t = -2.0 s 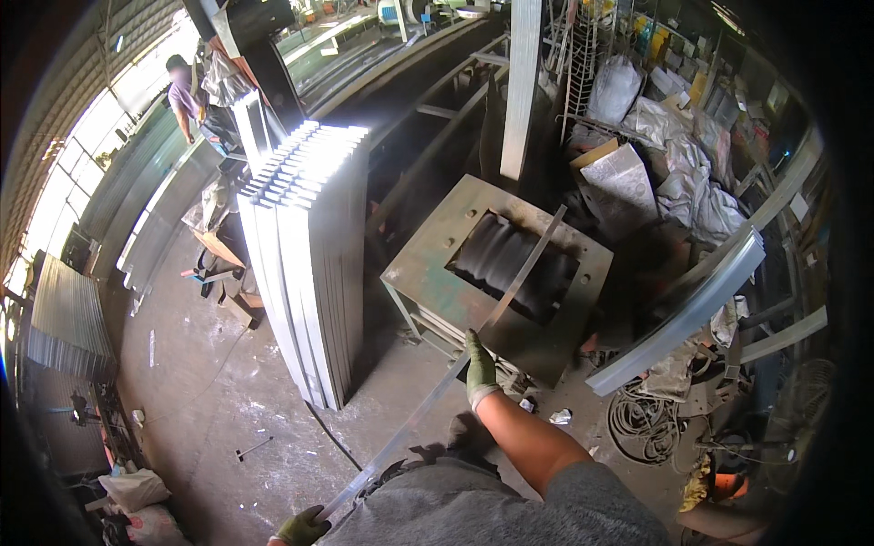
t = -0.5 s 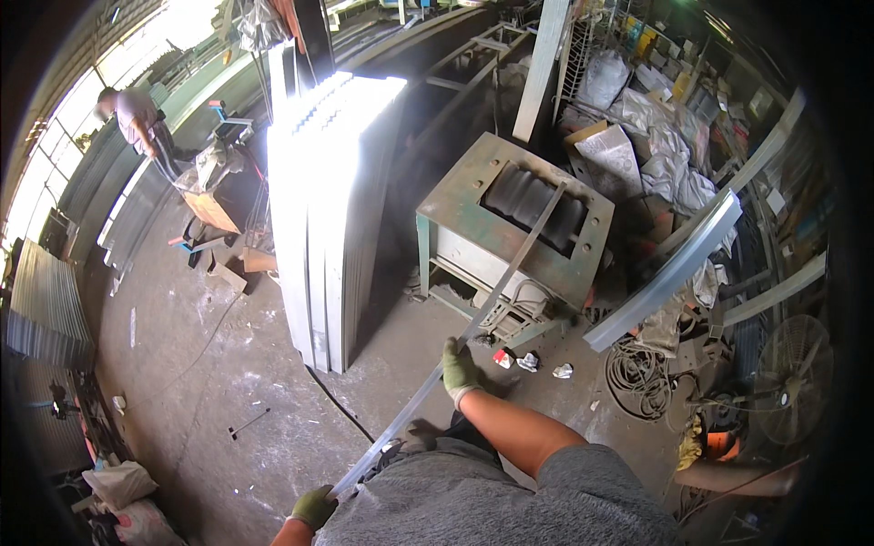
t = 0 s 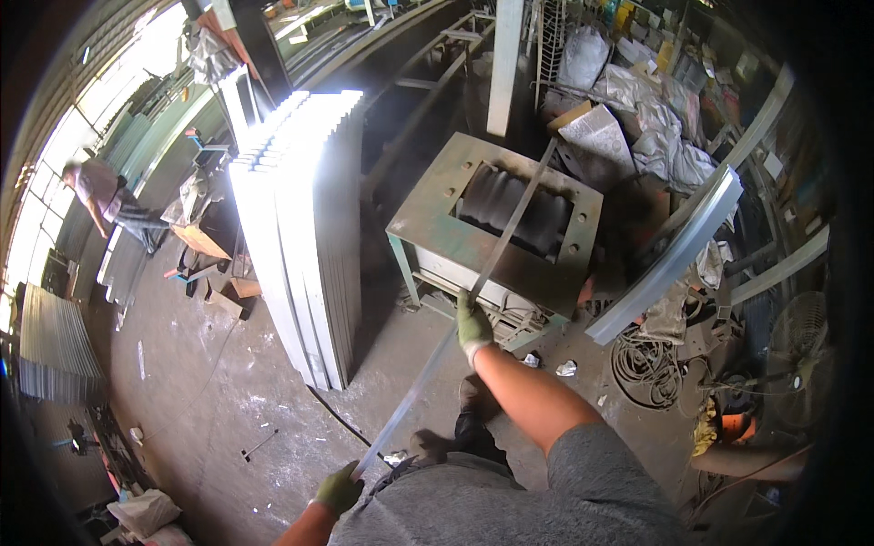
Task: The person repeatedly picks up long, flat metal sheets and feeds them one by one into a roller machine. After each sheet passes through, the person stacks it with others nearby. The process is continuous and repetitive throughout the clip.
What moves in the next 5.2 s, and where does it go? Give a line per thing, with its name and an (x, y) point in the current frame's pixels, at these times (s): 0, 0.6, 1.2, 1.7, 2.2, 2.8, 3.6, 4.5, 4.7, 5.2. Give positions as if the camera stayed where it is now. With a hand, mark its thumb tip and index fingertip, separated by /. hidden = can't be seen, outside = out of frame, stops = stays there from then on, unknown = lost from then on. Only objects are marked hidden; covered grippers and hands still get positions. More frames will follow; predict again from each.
long flat silver metal bar: (481, 283) (528, 177) (538, 161) (504, 243) (461, 349) (488, 270) (494, 281) (455, 369) (440, 384) (495, 263)
left hand: (362, 480)/(358, 465) (470, 287)/(463, 290) (480, 263)/(476, 263) (412, 418)/(407, 410) (355, 522)/(350, 513) (398, 456)/(394, 442) (410, 415)/(402, 433) (349, 510)/(351, 515) (335, 521)/(338, 524) (410, 424)/(391, 427)
right hand: (459, 292)/(461, 297) (542, 394)/(531, 405) (542, 391)/(537, 395) (502, 333)/(492, 341) (437, 368)/(448, 367) (480, 247)/(493, 226) (485, 250)/(487, 233) (414, 388)/(419, 367) (396, 413)/(403, 390) (462, 291)/(474, 266)

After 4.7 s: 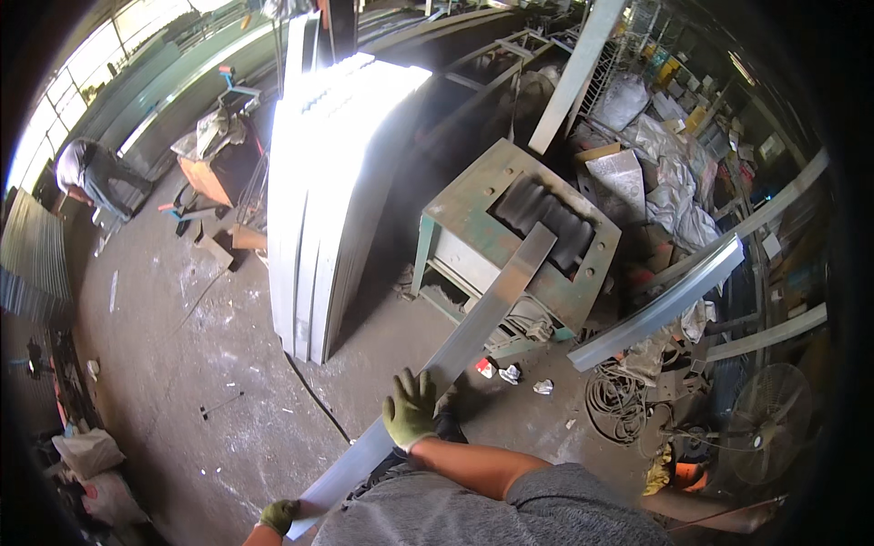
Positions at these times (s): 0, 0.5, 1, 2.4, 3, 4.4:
long flat silver metal bar: (434, 375) (515, 269) (563, 198) (548, 236) (565, 201) (492, 312)
left hand: (297, 500)/(298, 503) (402, 410)/(378, 410) (510, 278)/(479, 282) (474, 354)/(447, 358) (519, 283)/(491, 286) (380, 432)/(370, 440)
right hand: (389, 396)/(400, 374) (480, 287)/(495, 266) (520, 274)/(529, 259) (492, 307)/(505, 287) (531, 240)/(540, 226) (452, 333)/(461, 313)

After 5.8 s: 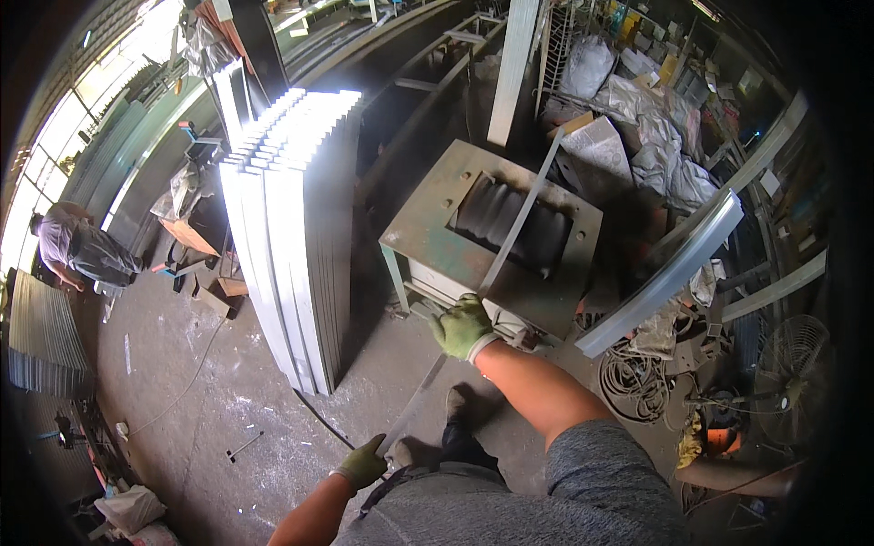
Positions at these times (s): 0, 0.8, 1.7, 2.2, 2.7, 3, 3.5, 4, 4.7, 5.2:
long flat silver metal bar: (489, 280) (423, 378) (525, 190) (542, 170) (494, 258) (465, 340) (450, 353) (490, 264) (485, 301) (454, 363)
left hand: (384, 461)/(385, 437) (313, 534)/(317, 517) (466, 298)/(454, 303) (491, 260)/(480, 262) (401, 425)/(394, 416) (358, 499)/(353, 492) (337, 513)/(332, 504) (397, 435)/(389, 426) (397, 436)/(394, 445) (357, 492)/(358, 495)
right hand: (431, 319)/(449, 329) (347, 471)/(359, 464) (524, 428)/(530, 422) (539, 413)/(539, 413) (515, 346)/(522, 331) (444, 366)/(447, 346) (416, 410)/(419, 387) (474, 254)/(480, 244) (471, 279)/(476, 269) (424, 366)/(429, 350)

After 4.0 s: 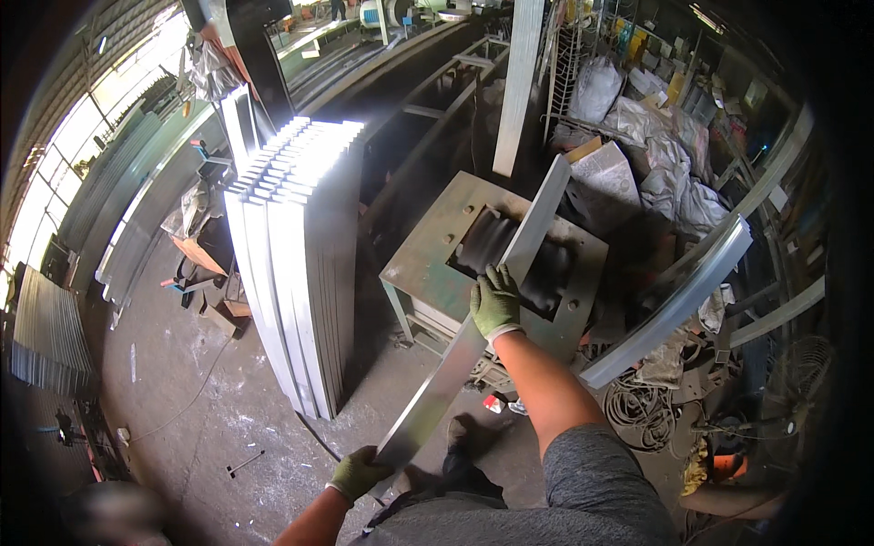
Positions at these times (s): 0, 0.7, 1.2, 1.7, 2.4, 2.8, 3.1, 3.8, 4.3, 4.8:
long flat silver metal bar: (492, 300) (485, 337) (453, 397) (430, 435) (516, 284) (540, 221) (537, 227) (540, 236) (516, 282) (540, 228)
left hand: (393, 466)/(386, 456) (393, 466)/(390, 474) (352, 516)/(353, 519) outside (445, 406)/(426, 411) (501, 308)/(476, 312) (485, 347)/(463, 352) (511, 326)/(489, 332) (444, 425)/(434, 423) (495, 332)/(472, 339)
right hand: (475, 290)/(482, 279) (472, 314)/(477, 304) (422, 400)/(428, 384) (375, 466)/(383, 447) (477, 333)/(487, 311) (507, 308)/(513, 294) (502, 298)/(509, 284) (521, 269)/(529, 254) (467, 361)/(474, 345) (507, 274)/(516, 261)

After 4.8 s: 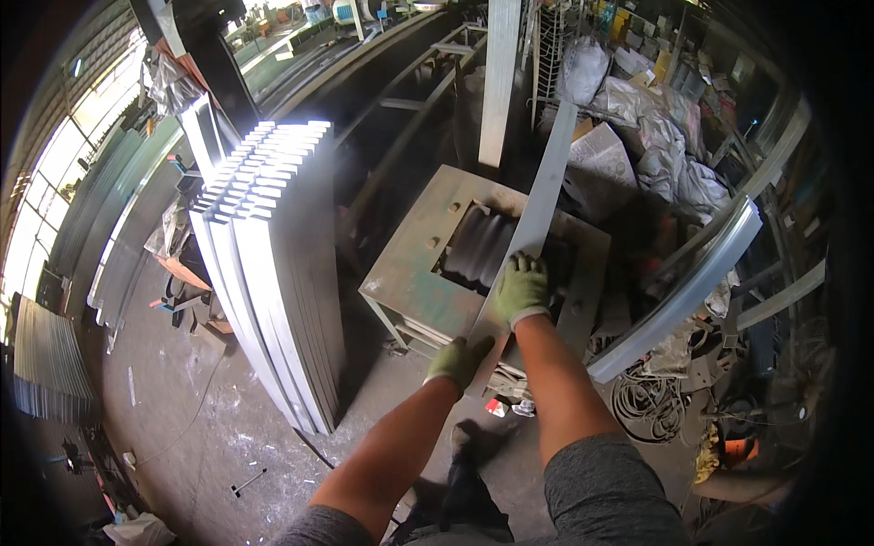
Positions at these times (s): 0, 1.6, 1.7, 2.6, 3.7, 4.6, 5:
long flat silver metal bar: (535, 222) (466, 387) (464, 392) (423, 407) (451, 188) (432, 407) (475, 343)
left hand: (493, 342)/(468, 349) (385, 520)/(375, 518) (381, 523)/(372, 522) (319, 544)/(305, 545) (271, 497)/(245, 486) (306, 536)/(293, 518) (376, 499)/(369, 493)
right hand: (502, 276)/(511, 260) (426, 411)/(438, 386) (422, 417)/(433, 393) (443, 433)/(452, 409) (429, 439)/(438, 415) (413, 449)/(397, 442) (471, 358)/(455, 347)

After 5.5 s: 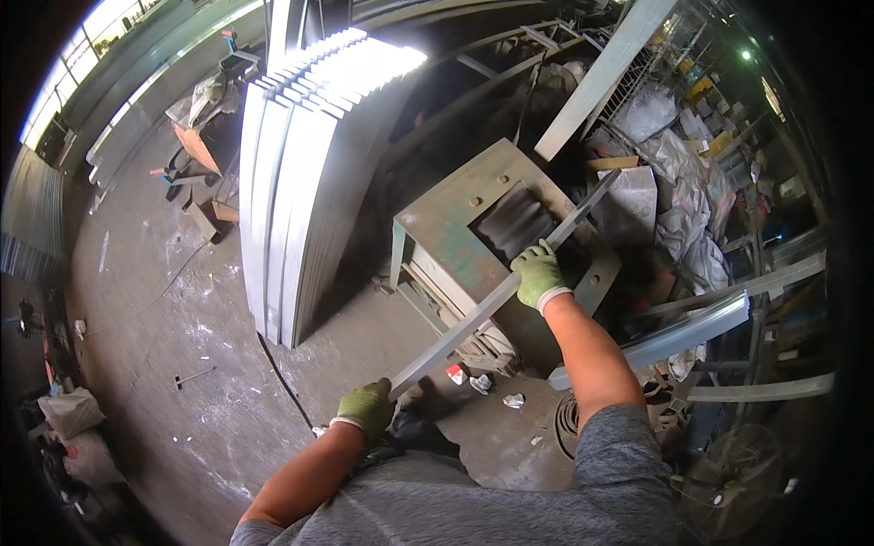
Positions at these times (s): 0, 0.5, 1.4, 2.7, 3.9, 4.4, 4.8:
long flat silver metal bar: (508, 287) (450, 346) (453, 343) (498, 306) (419, 375) (480, 324) (445, 353)
left hand: (393, 401)/(384, 394) (333, 452)/(327, 441) (325, 450)/(320, 437) (416, 374)/(401, 384) (282, 462)/(283, 472) (393, 393)/(383, 397) (320, 444)/(317, 449)
right hand: (517, 283)/(514, 269) (453, 348)/(447, 336) (443, 355)/(441, 345) (493, 269)/(500, 274) (349, 396)/(360, 394) (477, 282)/(484, 287) (395, 360)/(407, 361)

